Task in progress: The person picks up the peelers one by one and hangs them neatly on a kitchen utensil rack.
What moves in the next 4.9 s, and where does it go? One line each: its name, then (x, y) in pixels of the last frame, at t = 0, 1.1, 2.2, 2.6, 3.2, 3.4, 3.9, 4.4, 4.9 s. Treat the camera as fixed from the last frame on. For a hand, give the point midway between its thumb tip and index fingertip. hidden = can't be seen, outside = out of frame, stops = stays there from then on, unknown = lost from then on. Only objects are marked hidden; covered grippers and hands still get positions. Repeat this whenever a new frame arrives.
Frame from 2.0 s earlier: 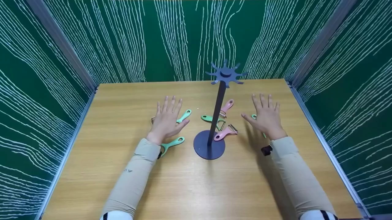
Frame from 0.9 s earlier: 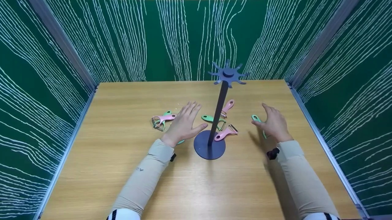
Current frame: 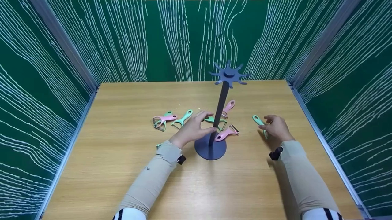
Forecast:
mint green peeler: (261, 123) (260, 124) (255, 109) (254, 104) (253, 100) (253, 98) (256, 94) (258, 94) (253, 99)
right hand: (270, 121) (269, 125) (264, 110) (262, 105) (259, 99) (260, 98) (264, 94) (265, 93) (260, 99)

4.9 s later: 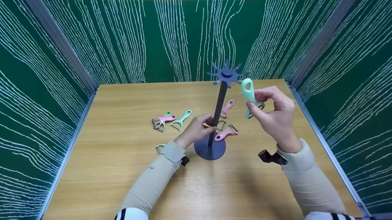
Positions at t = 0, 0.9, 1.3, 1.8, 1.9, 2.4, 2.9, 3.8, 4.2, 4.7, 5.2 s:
mint green peeler: (251, 97) (234, 101) (225, 100) stops
right hand: (258, 97) (242, 102) (243, 101) (252, 97) (252, 97) (248, 103) (241, 111) (234, 126) (233, 131) stops

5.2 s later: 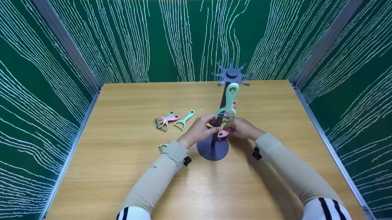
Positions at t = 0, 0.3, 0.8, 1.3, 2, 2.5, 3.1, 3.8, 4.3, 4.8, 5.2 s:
pink peeler: (227, 132) (228, 126) (232, 118) (237, 112) (240, 105) (245, 99) (253, 95) (256, 95) (247, 96) (240, 99) (238, 100)
right hand: (233, 131) (235, 126) (240, 119) (241, 111) (247, 104) (252, 98) (260, 94) (262, 94) (254, 95) (248, 99) (247, 100)

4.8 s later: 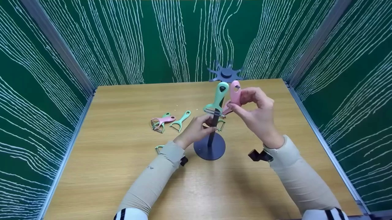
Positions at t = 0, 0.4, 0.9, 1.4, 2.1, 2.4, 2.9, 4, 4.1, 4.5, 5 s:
light green peeler: (219, 124) (219, 124) (219, 124) (219, 124) (219, 124) (219, 124) (219, 124) (221, 124) (222, 124) (225, 122) (230, 115)
right hand: (243, 98) (242, 100) (250, 95) (257, 94) (243, 106) (237, 112) (229, 120) (230, 125) (231, 125) (233, 123) (235, 113)

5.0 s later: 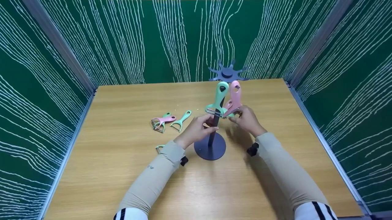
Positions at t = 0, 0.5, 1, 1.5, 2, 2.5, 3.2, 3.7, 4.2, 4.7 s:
light green peeler: (231, 114) (235, 106) (243, 99) (246, 92) (255, 87) (253, 89) (245, 93) stops
right hand: (236, 113) (242, 106) (248, 98) (253, 93) (261, 90) (259, 91) (252, 96) (257, 92) (242, 105) (233, 109)

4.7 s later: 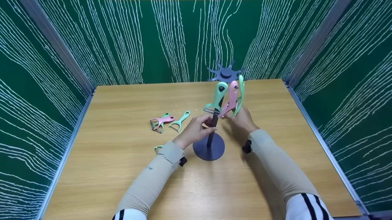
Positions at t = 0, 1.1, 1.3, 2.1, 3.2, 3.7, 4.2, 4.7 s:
pink peeler: (225, 108) (225, 108) (225, 108) (228, 112) (226, 115) (227, 111) (229, 107) (233, 102)
right hand: (232, 109) (229, 116) (231, 117) (233, 116) (231, 115) (237, 114) (240, 112) (242, 107)

